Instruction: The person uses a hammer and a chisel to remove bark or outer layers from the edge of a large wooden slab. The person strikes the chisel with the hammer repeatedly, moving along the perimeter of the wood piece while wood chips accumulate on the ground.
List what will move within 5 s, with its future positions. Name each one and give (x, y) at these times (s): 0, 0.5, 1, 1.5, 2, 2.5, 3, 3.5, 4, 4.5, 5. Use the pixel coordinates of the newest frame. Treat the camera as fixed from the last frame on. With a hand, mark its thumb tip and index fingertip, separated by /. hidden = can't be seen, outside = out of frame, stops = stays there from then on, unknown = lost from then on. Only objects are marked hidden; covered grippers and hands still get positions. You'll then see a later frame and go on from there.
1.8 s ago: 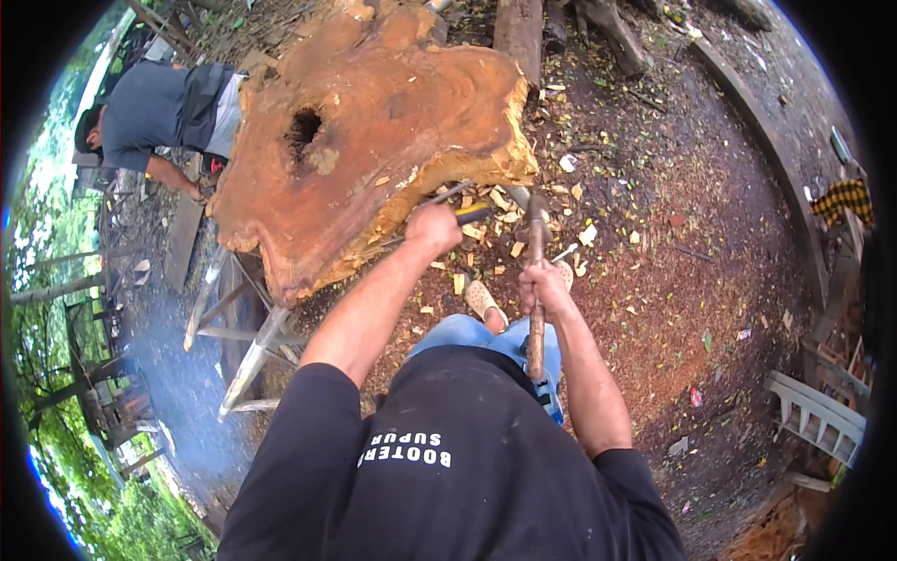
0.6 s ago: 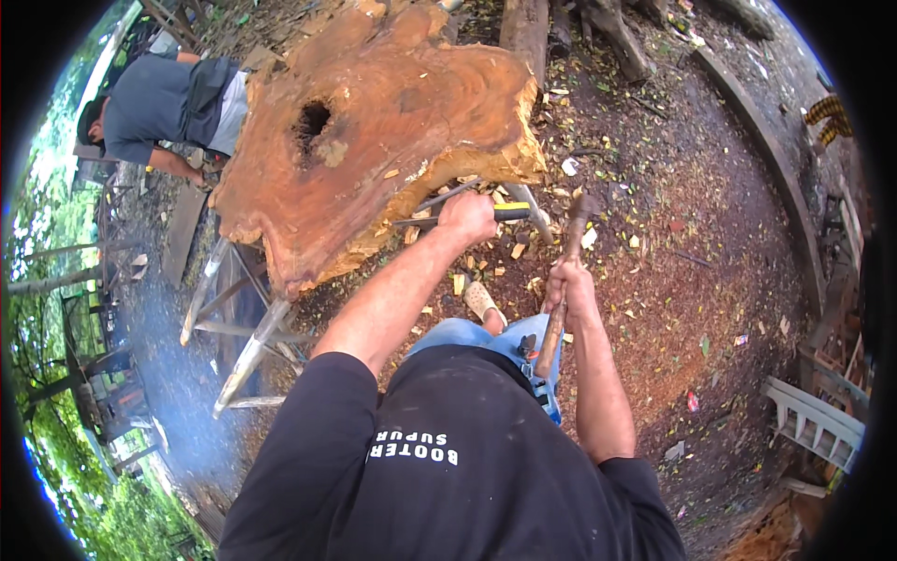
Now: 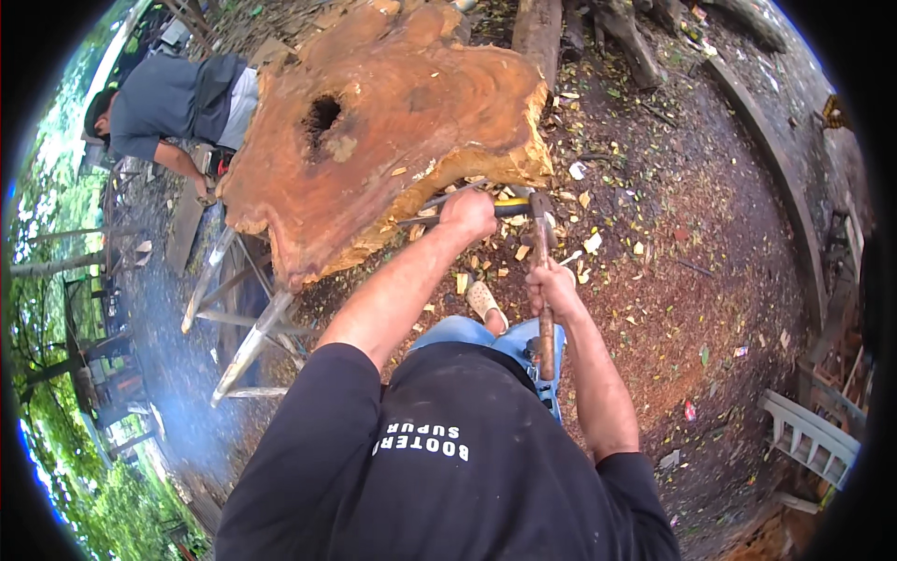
yellow and black handled chisel: (476, 213) (471, 221) (471, 220) (453, 234) (484, 247) (475, 235) (475, 227) (461, 238) (462, 238) (455, 238) (446, 241)
wooden-handled claw hammer: (542, 269) (563, 271) (533, 278) (535, 278) (563, 286) (565, 302) (534, 300) (525, 297) (521, 302) (531, 301) (535, 301)
left hand: (484, 219)/(483, 212) (484, 226)/(481, 221) (482, 224)/(481, 216) (465, 237)/(463, 229) (497, 250)/(498, 241) (486, 239)/(485, 230) (484, 233)/(485, 224) (474, 242)/(474, 232) (473, 241)/(473, 231) (471, 242)/(467, 232) (470, 245)/(458, 236)
right hand: (530, 272)/(535, 269) (547, 265)/(550, 262) (529, 276)/(532, 273) (525, 283)/(529, 276) (552, 281)/(557, 276) (546, 297)/(551, 293) (529, 293)/(532, 289) (514, 297)/(519, 293) (512, 303)/(514, 299) (519, 306)/(523, 300) (526, 300)/(528, 294)

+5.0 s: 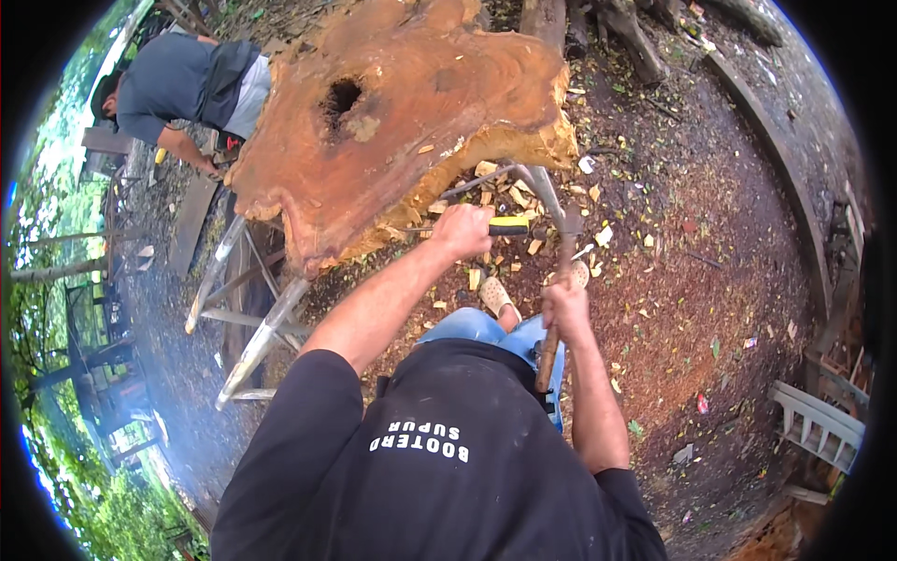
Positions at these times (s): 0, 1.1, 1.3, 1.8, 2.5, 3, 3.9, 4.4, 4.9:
yellow and black handled chisel: (468, 227) (460, 236) (458, 234) (508, 224) (495, 204) (492, 204) (487, 200) (483, 203) (493, 222)
wooden-handled claw hammer: (561, 286) (579, 287) (532, 284) (606, 285) (613, 284) (616, 272) (606, 262) (555, 271) (601, 258)
left hand: (493, 231)/(481, 223) (473, 245)/(472, 234) (473, 238)/(473, 228) (526, 233)/(529, 223) (511, 208)/(512, 200) (515, 209)/(509, 199) (505, 203)/(501, 195) (492, 205)/(491, 196) (513, 229)/(510, 217)
right hand: (552, 285)/(553, 279) (556, 288)/(557, 283) (524, 293)/(527, 289) (591, 287)/(593, 284) (595, 282)/(597, 279) (601, 267)/(604, 262) (578, 254)/(583, 251) (554, 264)/(557, 257) (585, 255)/(589, 249)

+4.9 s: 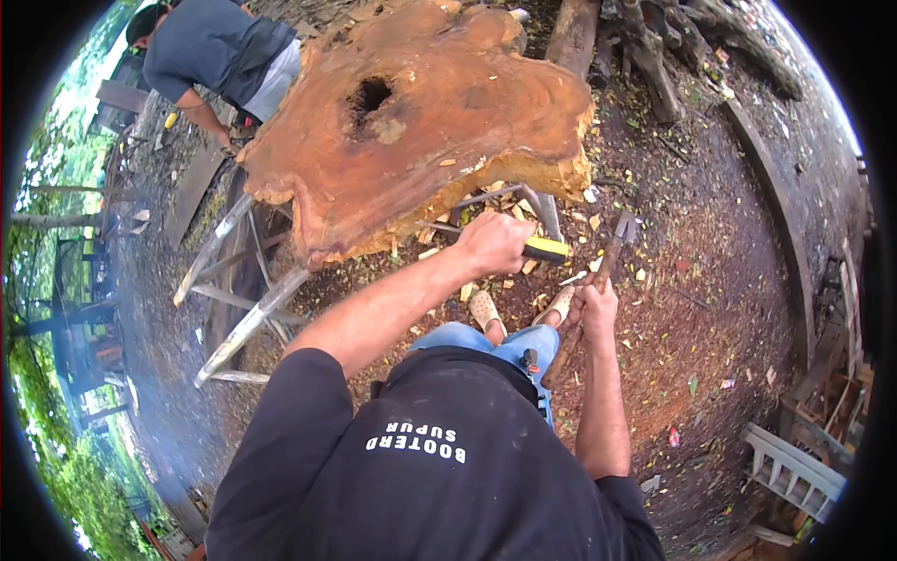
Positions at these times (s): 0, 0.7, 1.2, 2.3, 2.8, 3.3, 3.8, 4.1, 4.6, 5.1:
yellow and black handled chisel: (499, 240) (499, 229) (498, 229) (487, 239) (493, 236) (488, 233) (491, 230) (486, 228) (488, 229) (478, 229)
wooden-handled claw hammer: (597, 286) (595, 293) (594, 293) (583, 296) (588, 301) (582, 310) (573, 310) (592, 311) (565, 300) (549, 296)
left hand: (517, 249)/(516, 237) (520, 239)/(519, 226) (520, 243)/(518, 231) (510, 247)/(508, 235) (514, 247)/(513, 236) (515, 245)/(510, 232) (515, 244)/(510, 228) (512, 240)/(508, 228) (509, 235)/(505, 227) (503, 230)/(501, 221)
right hand: (582, 282)/(586, 277) (575, 296)/(582, 290) (573, 296)/(581, 290) (565, 301)/(569, 294) (569, 307)/(573, 299) (560, 310)/(564, 303) (546, 310)/(548, 303) (569, 307)/(574, 301) (545, 302)/(547, 295) (538, 301)/(539, 294)

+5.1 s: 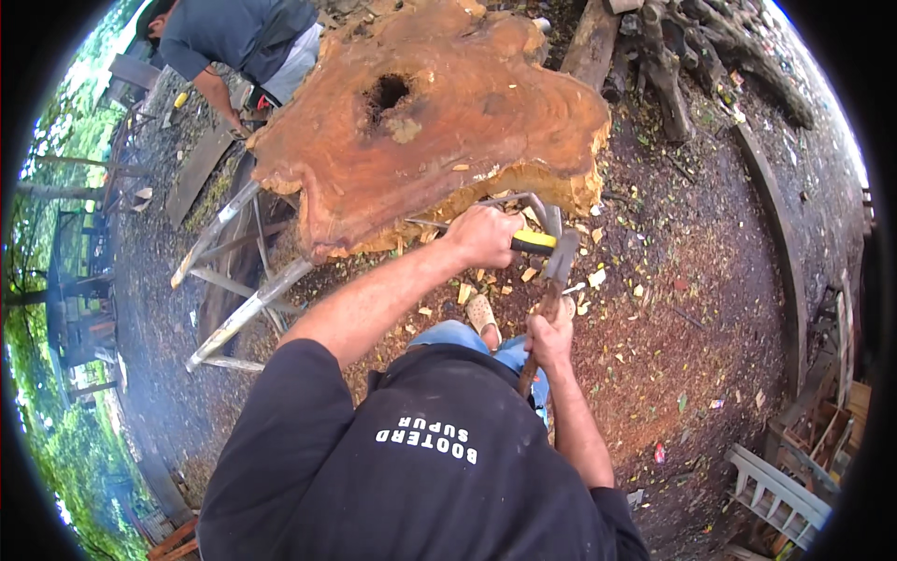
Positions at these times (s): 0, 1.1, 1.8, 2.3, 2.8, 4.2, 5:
wooden-handled claw hammer: (549, 306) (551, 305) (595, 300) (564, 294) (581, 308) (552, 310) (566, 310)
left hand: (509, 237)/(508, 228) (508, 230)/(505, 223) (502, 233)/(498, 224) (498, 241)/(491, 230) (509, 257)/(508, 245) (501, 254)/(498, 241) (500, 248)/(493, 235)
right hand: (538, 310)/(539, 303) (543, 298)/(546, 290) (570, 293)/(572, 290) (542, 301)/(545, 294) (565, 313)/(568, 308) (538, 318)/(540, 309) (551, 315)/(552, 307)

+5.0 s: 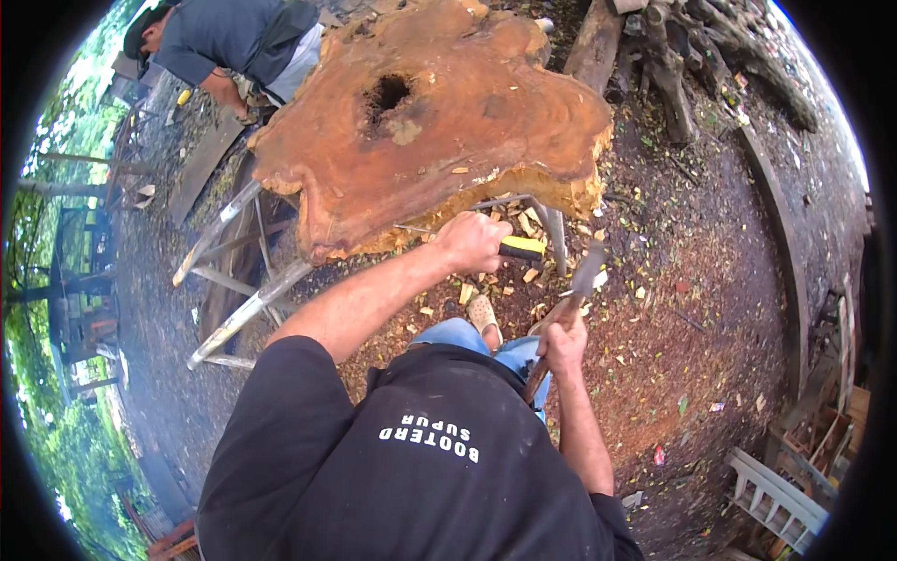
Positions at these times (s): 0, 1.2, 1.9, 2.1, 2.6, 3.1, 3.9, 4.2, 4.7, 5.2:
yellow and black handled chisel: (474, 240) (468, 229) (464, 227) (470, 227) (461, 225) (459, 223) (454, 269) (467, 296) (492, 261) (504, 257)
wooden-handled claw hammer: (568, 314) (573, 299) (560, 293) (549, 289) (553, 289) (584, 286) (579, 300) (584, 311) (593, 322) (594, 327)
left hand: (502, 251)/(496, 238) (495, 234)/(490, 224) (492, 227)/(486, 220) (493, 225)/(488, 219) (490, 224)/(483, 216) (487, 225)/(484, 212) (474, 280)/(475, 273) (490, 307)/(491, 297) (503, 278)/(509, 266) (512, 275)/(520, 264)
right hand: (552, 320)/(553, 311) (556, 299)/(559, 290) (547, 295)/(549, 288) (532, 294)/(534, 288) (539, 297)/(544, 286) (559, 284)/(566, 275) (562, 308)/(565, 301) (568, 318)/(573, 316) (577, 331)/(578, 326) (576, 332)/(582, 325)

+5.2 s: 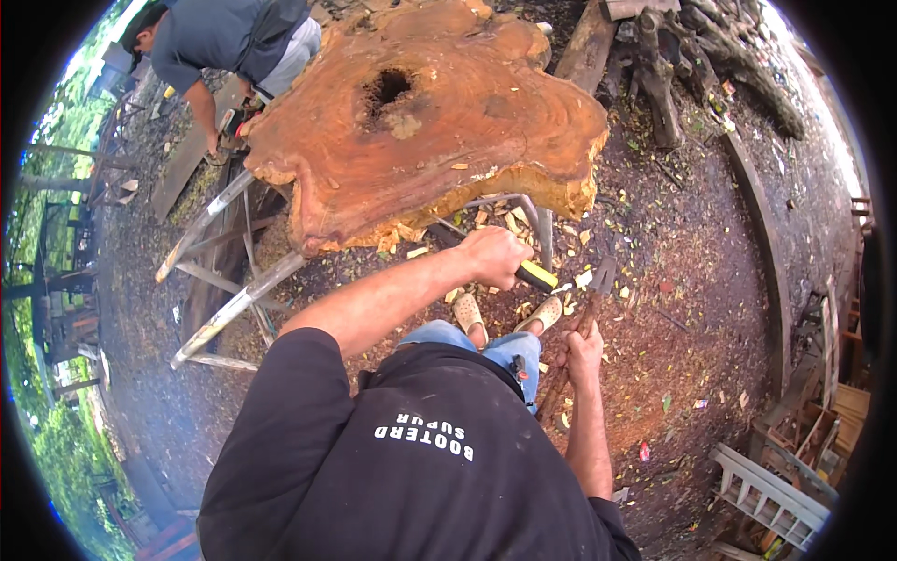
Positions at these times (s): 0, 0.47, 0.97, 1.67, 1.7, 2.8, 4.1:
yellow and black handled chisel: (498, 254) (502, 234) (494, 255) (491, 243) stops
wooden-handled claw hammer: (586, 323) (583, 316) (580, 314) (575, 323) (576, 323) (562, 347) (567, 340)
left hand: (505, 272)/(514, 261) (520, 247)/(521, 237) (505, 270)/(506, 259) (507, 260)/(508, 248) stops
right hand: (568, 327)/(573, 321) (559, 322)/(564, 315) (563, 319)/(567, 315) (554, 327)/(558, 324) (555, 328)/(559, 325) (542, 352)/(547, 345) (552, 326)/(557, 323)

